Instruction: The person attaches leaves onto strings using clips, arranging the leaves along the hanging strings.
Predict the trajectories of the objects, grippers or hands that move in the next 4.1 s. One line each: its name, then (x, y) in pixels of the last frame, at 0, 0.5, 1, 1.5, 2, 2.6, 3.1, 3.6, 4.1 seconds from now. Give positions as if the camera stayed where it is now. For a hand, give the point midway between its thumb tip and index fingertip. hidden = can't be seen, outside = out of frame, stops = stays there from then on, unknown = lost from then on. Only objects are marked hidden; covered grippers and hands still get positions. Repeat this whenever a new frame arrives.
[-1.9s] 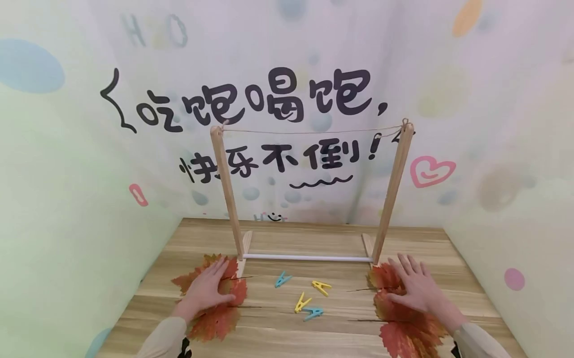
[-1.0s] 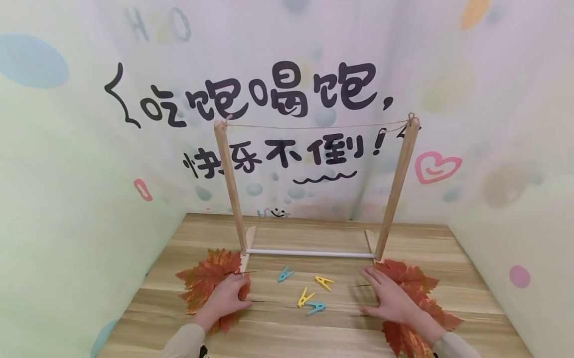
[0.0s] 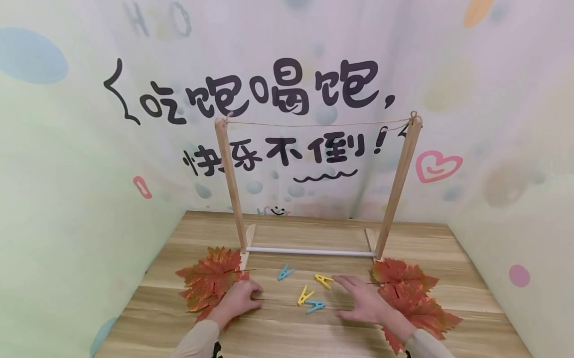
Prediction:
red-orange maple leaf: (210, 305) (211, 305) (211, 304) (223, 313) (232, 299) (239, 292) (245, 288) (250, 285) (250, 277)
blue clothespin: (315, 306) (315, 306) (315, 306) (315, 306) (315, 306) (315, 307) (314, 307) (316, 307) (324, 284)
left hand: (262, 298) (261, 300) (260, 294) (261, 284) (261, 268) (265, 263) (270, 257) (270, 250) (264, 235)
right hand: (334, 294) (326, 297) (322, 302) (314, 306) (310, 308) (307, 309) (305, 310) (309, 309) (312, 285)

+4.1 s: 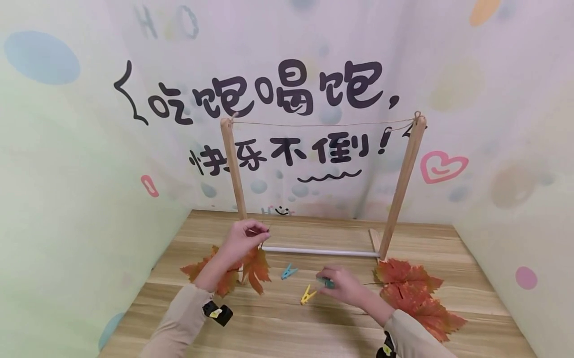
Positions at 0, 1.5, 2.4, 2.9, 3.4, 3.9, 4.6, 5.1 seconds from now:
red-orange maple leaf: (254, 267) (262, 227) (268, 209) (265, 199) (264, 187) (265, 184) (268, 181) (269, 181)
blue clothespin: (327, 283) (311, 209) (294, 173) (282, 159) (276, 147) (266, 140) (266, 118) (267, 116)
left hand: (268, 233) (261, 201) (264, 178) (260, 160) (258, 144) (256, 140) stops
right hand: (315, 284) (303, 211) (290, 173) (280, 159) (275, 144) (271, 137) (273, 115) (273, 112)

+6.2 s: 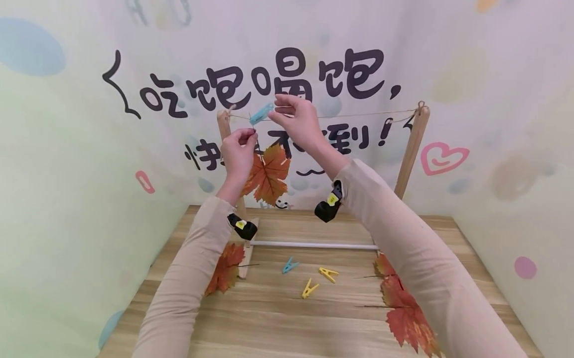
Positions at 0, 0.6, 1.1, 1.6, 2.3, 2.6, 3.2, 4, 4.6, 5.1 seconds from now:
red-orange maple leaf: (267, 174) (261, 180) stops
red-orange maple leaf: (226, 267) (226, 267) (226, 267) (226, 267) (226, 267) (226, 267) (226, 267) (226, 267) (226, 267) (214, 270)
left hand: (256, 131) (252, 137) (256, 147) (258, 173) (256, 209) (259, 227) (257, 249) (257, 263) stops
right hand: (271, 106) (290, 120) (306, 142) (314, 171) (323, 218) (327, 231) (327, 250) (325, 265) (320, 270) (315, 276)

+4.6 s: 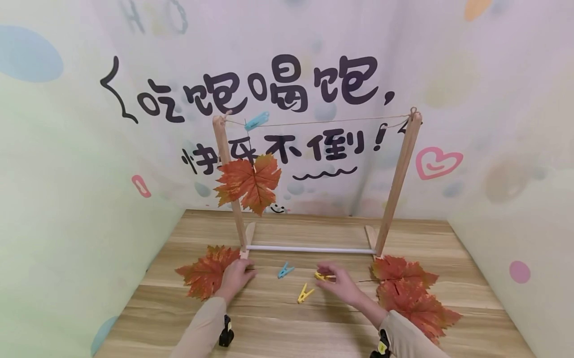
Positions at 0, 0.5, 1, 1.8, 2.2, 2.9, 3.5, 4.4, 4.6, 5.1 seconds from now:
red-orange maple leaf: (207, 271) (203, 271) (203, 278) (221, 296) (232, 305) (233, 312) (240, 303) (246, 287) (250, 281) (260, 262)
yellow clothespin: (305, 293) (305, 293) (305, 293) (305, 293) (305, 294) (303, 299) (306, 291) (314, 262) (315, 254) (317, 237)
left hand: (254, 268) (254, 270) (254, 268) (270, 254) (274, 251) (276, 253) (276, 249) (270, 229) (271, 226) (274, 213)
right hand: (316, 274) (311, 280) (312, 278) (302, 286) (302, 290) (307, 298) (311, 292) (317, 263) (319, 255) (321, 237)

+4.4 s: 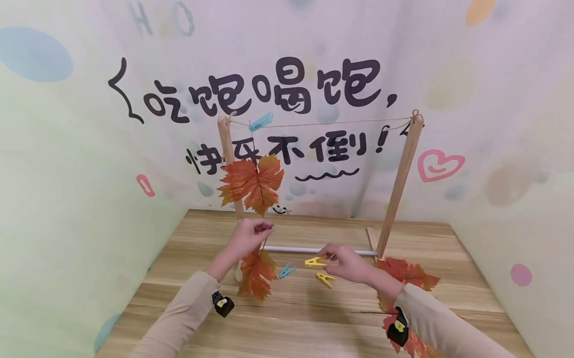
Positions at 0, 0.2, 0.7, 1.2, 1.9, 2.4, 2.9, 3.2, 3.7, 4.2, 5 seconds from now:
red-orange maple leaf: (257, 273) (260, 269) (270, 252) (277, 234) (285, 216) (290, 203) (294, 193) (291, 189) (292, 187) stops
yellow clothespin: (316, 262) (317, 254) (319, 237) (319, 219) (317, 192) (316, 181) (319, 168) (317, 159) (315, 139) (310, 127) (300, 119)
left hand: (272, 229) (274, 225) (277, 213) (279, 193) (286, 171) (288, 155) (292, 144) (288, 138) stops
right hand: (319, 263) (321, 255) (323, 237) (326, 218) (322, 193) (323, 179) (322, 166) (320, 157) (318, 138) (317, 125) (308, 115)

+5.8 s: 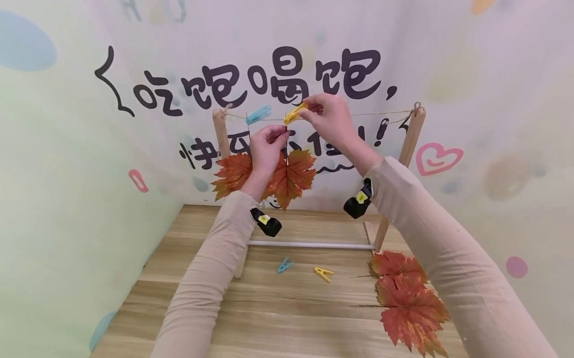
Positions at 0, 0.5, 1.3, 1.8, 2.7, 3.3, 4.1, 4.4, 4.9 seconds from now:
left hand: (287, 130) (287, 131) (284, 135) (286, 149) (293, 196) (290, 212) (296, 239) (297, 245) (294, 251)
right hand: (301, 109) (304, 110) (318, 132) (333, 157) (357, 214) (362, 246) (366, 283) (364, 297) (363, 306)

